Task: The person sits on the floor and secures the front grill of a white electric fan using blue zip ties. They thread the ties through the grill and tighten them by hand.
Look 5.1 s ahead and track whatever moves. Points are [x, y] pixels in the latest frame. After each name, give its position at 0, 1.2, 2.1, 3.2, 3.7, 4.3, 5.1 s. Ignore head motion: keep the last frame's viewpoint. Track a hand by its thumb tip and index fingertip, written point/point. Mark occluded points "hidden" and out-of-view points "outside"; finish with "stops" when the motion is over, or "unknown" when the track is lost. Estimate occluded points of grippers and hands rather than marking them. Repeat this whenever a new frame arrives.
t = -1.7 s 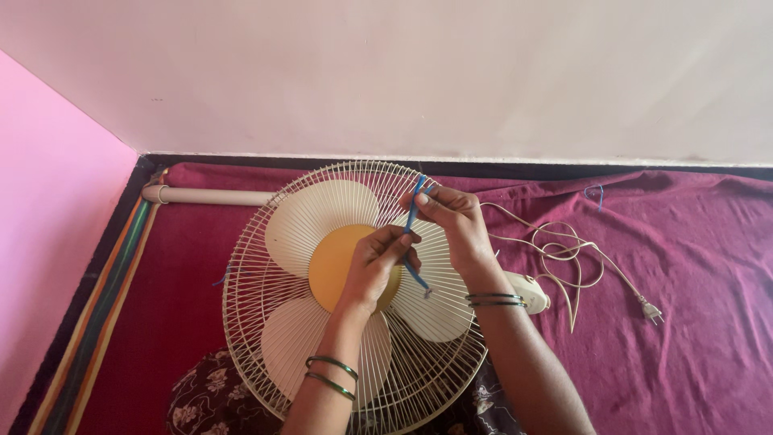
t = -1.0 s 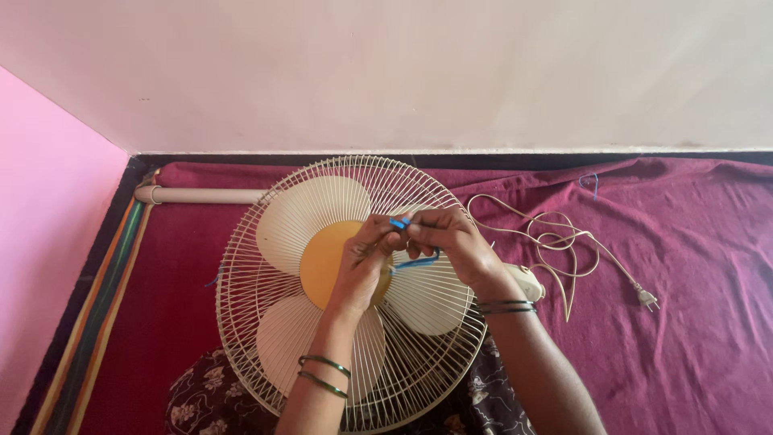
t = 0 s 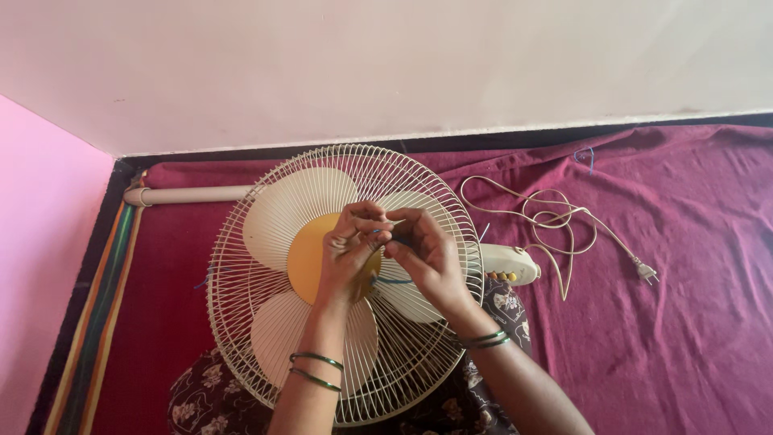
blue plastic tie: [402, 271] [413, 254] [466, 194] [430, 240] [427, 240] [430, 261] [462, 157]
left hand: [389, 236]/[387, 229] [383, 232]/[382, 223] [382, 235]/[384, 227] [392, 236]/[400, 220] [397, 238]/[400, 227] [389, 238]/[391, 227] [399, 244]/[395, 211]
right hand: [387, 245]/[387, 216] [399, 235]/[401, 230] [478, 197]/[475, 192] [408, 233]/[406, 232] [412, 227]/[412, 227] [428, 231]/[414, 211] [443, 204]/[444, 194]

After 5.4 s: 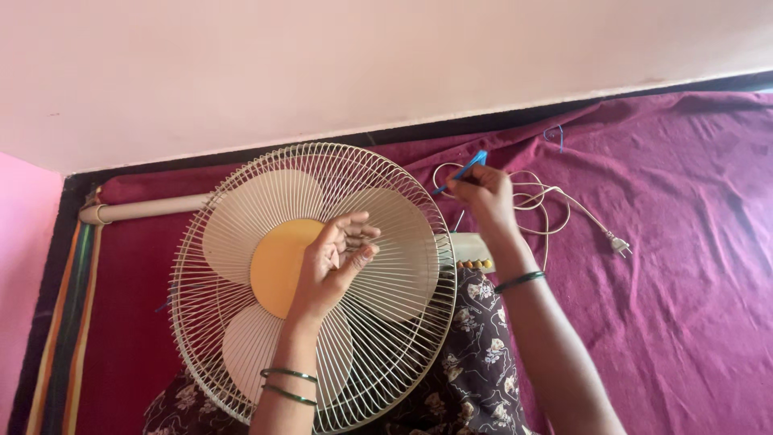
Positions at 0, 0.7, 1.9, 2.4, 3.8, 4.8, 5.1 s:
blue plastic tie: [477, 160] [454, 152] [418, 159] [411, 172] [420, 167] [450, 153] [452, 153]
left hand: [375, 249]/[369, 216] [376, 250]/[371, 220] [379, 251]/[374, 222] [379, 252]/[375, 224] [402, 246]/[400, 217] [301, 242]/[275, 212] [182, 332]/[167, 331]
right hand: [452, 182]/[450, 177] [437, 180]/[440, 177] [424, 188]/[427, 183] [426, 188]/[428, 185] [432, 187]/[434, 185] [441, 187]/[444, 183] [439, 186]/[441, 180]

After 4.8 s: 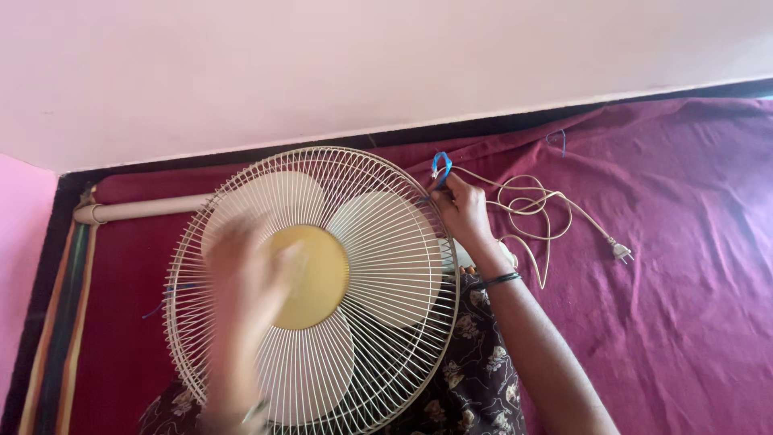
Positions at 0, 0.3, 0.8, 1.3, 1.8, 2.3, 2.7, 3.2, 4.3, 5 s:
blue plastic tie: [443, 160] [446, 160] [459, 156] [447, 155] [449, 157] [449, 162] [445, 159] [419, 163] [418, 173] [404, 181]
left hand: [294, 251]/[267, 220] [172, 342]/[156, 341] [190, 348]/[172, 347] [255, 321]/[256, 290] [348, 257]/[359, 237] [388, 196]/[388, 184] [394, 197]/[401, 179] [391, 199]/[405, 177] [390, 199]/[414, 158] [401, 207]/[409, 180]

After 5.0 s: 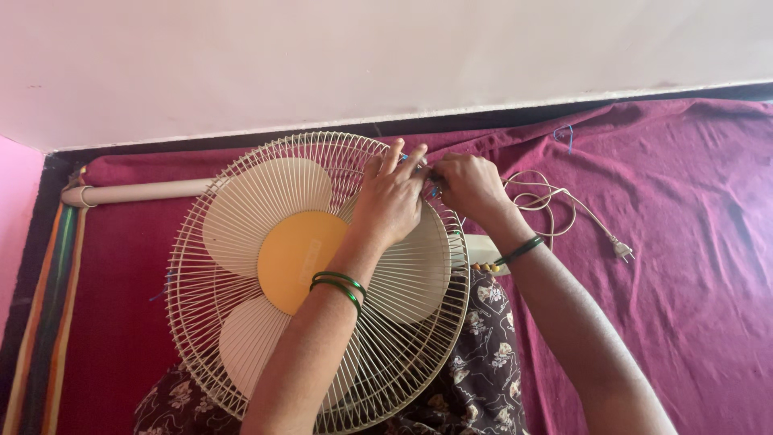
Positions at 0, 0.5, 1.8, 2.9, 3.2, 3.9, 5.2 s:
blue plastic tie: [418, 166] [416, 168] [442, 164] [436, 167] [433, 174] [433, 174] hidden
left hand: [415, 192]/[424, 165] [421, 194]/[427, 171] [430, 156]/[431, 158] [425, 166]/[428, 165] [423, 170]/[427, 169] [426, 167]/[427, 168] [436, 161]/[437, 154]
right hand: [440, 184]/[436, 174] [445, 202]/[429, 182] [447, 176]/[441, 158] [451, 176]/[448, 154] [448, 181]/[438, 167] [435, 176]/[437, 167] [432, 175]/[436, 167]

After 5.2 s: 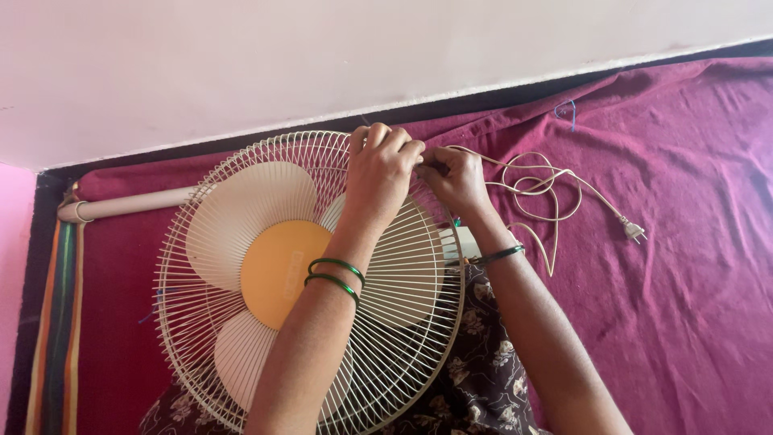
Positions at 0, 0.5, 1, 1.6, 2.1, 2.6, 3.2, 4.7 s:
left hand: [420, 156]/[420, 149] [413, 164]/[413, 164] [418, 168]/[413, 174] [415, 171]/[410, 174] [411, 166]/[416, 168] [408, 172]/[413, 173] [412, 168]/[416, 168] [412, 182]/[421, 176]
right hand: [420, 169]/[423, 160] [427, 174]/[424, 168] [426, 187]/[413, 180] [425, 185]/[418, 178] [423, 184]/[415, 178] [425, 184]/[416, 174] [437, 174]/[426, 161] [422, 184]/[415, 174]

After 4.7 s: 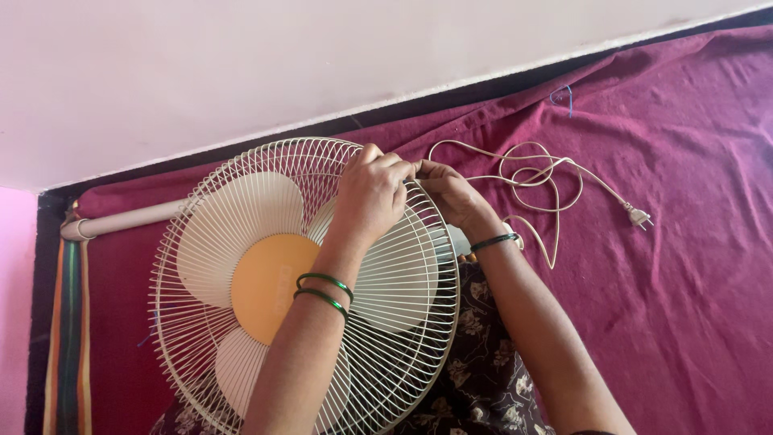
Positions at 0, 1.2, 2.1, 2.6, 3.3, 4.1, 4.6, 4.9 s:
blue plastic tie: hidden [399, 176] [398, 180] [400, 160] [421, 165] [423, 185] [453, 169] [451, 171]
left hand: [401, 182]/[410, 175] [390, 178]/[401, 165] [399, 182]/[405, 170] [389, 181]/[396, 141] [406, 177]/[405, 167] [410, 176]/[418, 153] [402, 172]/[404, 134] [404, 172]/[406, 131]
right hand: [415, 182]/[407, 172] [417, 187]/[405, 169] [410, 190]/[409, 182] [415, 174]/[417, 168] [431, 180]/[437, 170] [423, 176]/[419, 172] stops

